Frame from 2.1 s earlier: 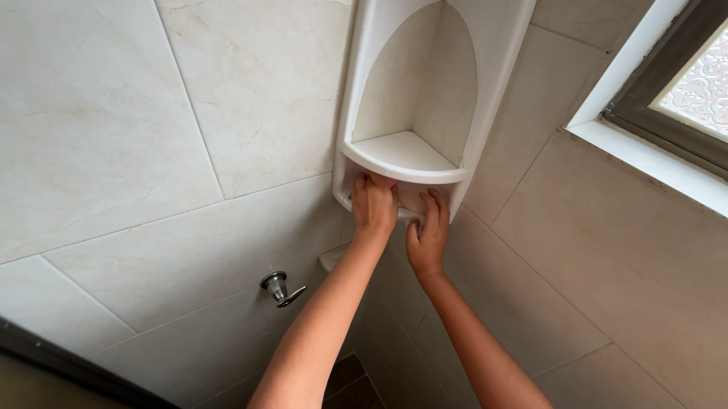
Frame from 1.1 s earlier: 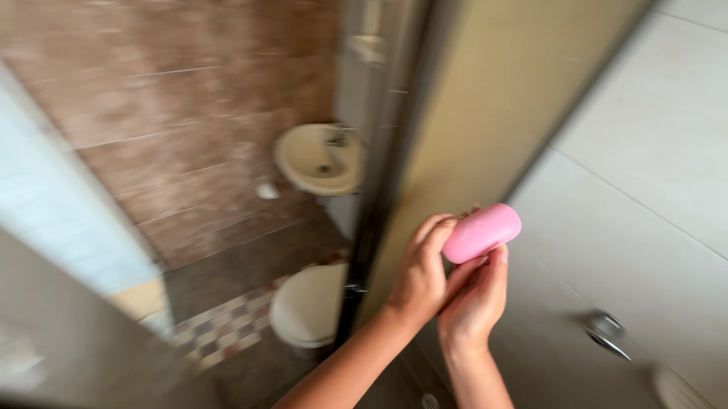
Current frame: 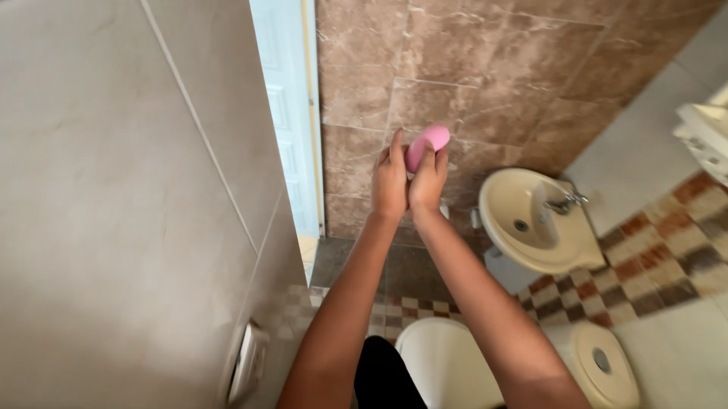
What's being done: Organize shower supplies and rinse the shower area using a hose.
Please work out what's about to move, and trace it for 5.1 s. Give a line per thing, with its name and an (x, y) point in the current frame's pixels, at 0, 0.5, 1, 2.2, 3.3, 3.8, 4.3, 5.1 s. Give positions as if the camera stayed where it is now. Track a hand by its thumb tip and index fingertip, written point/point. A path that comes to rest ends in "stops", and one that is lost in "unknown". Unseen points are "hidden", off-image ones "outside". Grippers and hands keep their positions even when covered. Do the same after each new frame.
pink soap bar: (428, 147) (343, 102) (276, 71) outside outside outside outside outside
left hand: (406, 163)/(396, 128) (339, 116)/(321, 93) (283, 81)/(255, 64) outside outside outside outside outside
right hand: (432, 145)/(427, 139) (348, 107)/(344, 105) (286, 72)/(269, 75) outside outside outside outside outside

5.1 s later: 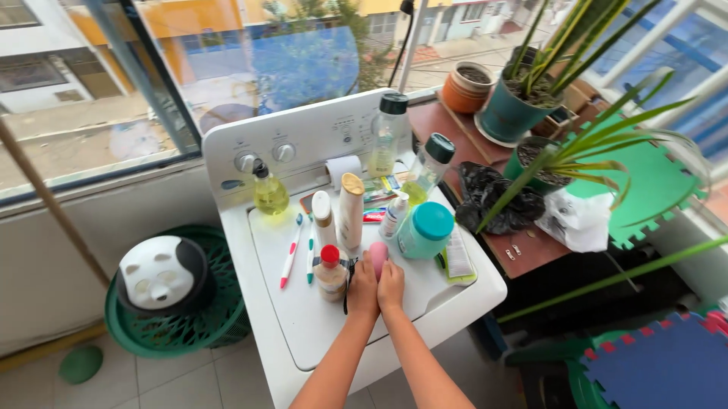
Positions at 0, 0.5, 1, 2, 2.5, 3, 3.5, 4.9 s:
left hand: (373, 276)/(363, 251) (347, 335)/(344, 309) outside unknown
right hand: (387, 262)/(384, 261) (374, 314)/(382, 292) outside unknown

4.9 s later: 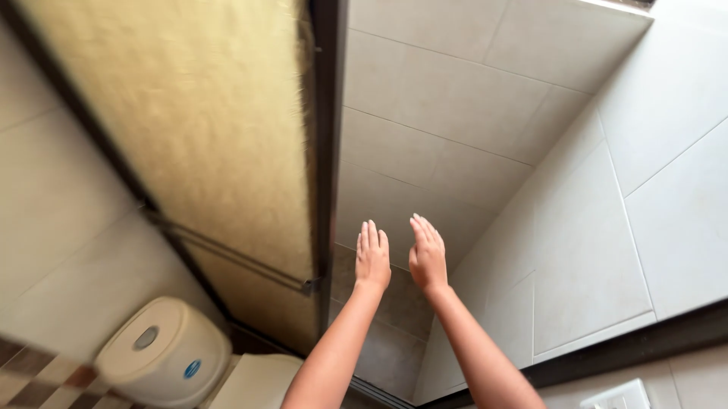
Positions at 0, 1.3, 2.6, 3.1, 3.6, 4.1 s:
white oval soap bar: hidden (300, 29) hidden hidden hidden (332, 141)
left hand: (380, 255)/(379, 229) (352, 138)/(347, 131) (293, 36)/(284, 27) (296, 32)/(290, 24) (271, 76)/(269, 72) (327, 144)/(309, 151)
right hand: (419, 243)/(413, 220) (388, 126)/(380, 113) (341, 101)/(329, 91) (334, 99)/(325, 88) (268, 79)/(256, 79) (295, 158)/(292, 168)

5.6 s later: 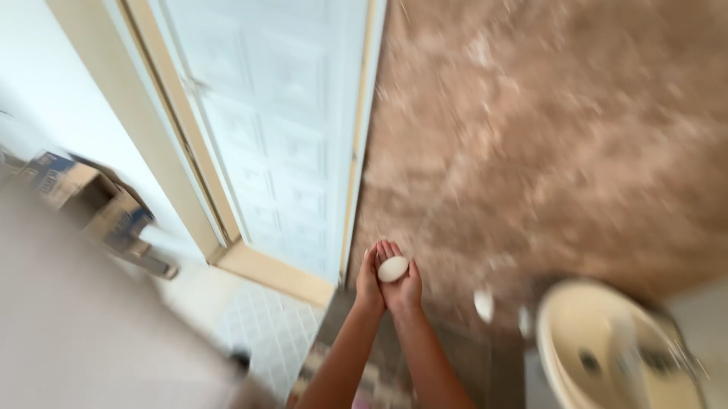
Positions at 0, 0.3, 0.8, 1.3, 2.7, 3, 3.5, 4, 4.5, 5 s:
white oval soap bar: (392, 269) (355, 183) (236, 168) (86, 176) outside outside outside outside outside outside
left hand: (368, 251)/(381, 243) (327, 176)/(336, 166) (202, 174)/(206, 159) (44, 194)/(41, 179) outside outside outside outside outside outside
right hand: (414, 258)/(390, 240) (368, 169)/(344, 161) (246, 150)/(217, 151) (91, 149)/(49, 162) outside outside outside outside outside outside

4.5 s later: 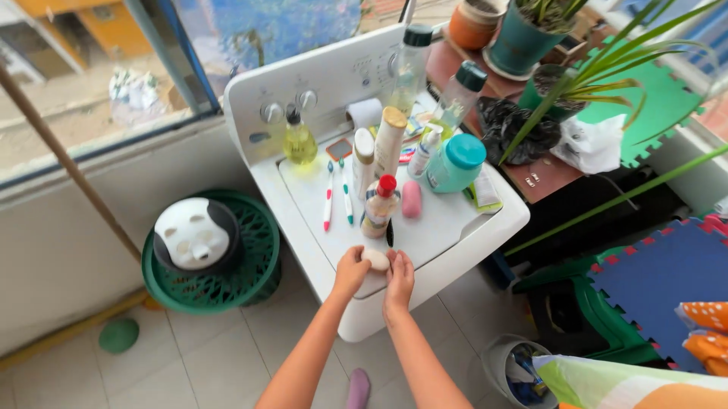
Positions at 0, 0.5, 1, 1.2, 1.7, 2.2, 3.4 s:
left hand: (367, 261)/(362, 246) (342, 267)/(333, 243) outside outside outside outside outside
right hand: (402, 257)/(399, 251) (356, 275)/(354, 260) outside outside outside outside outside

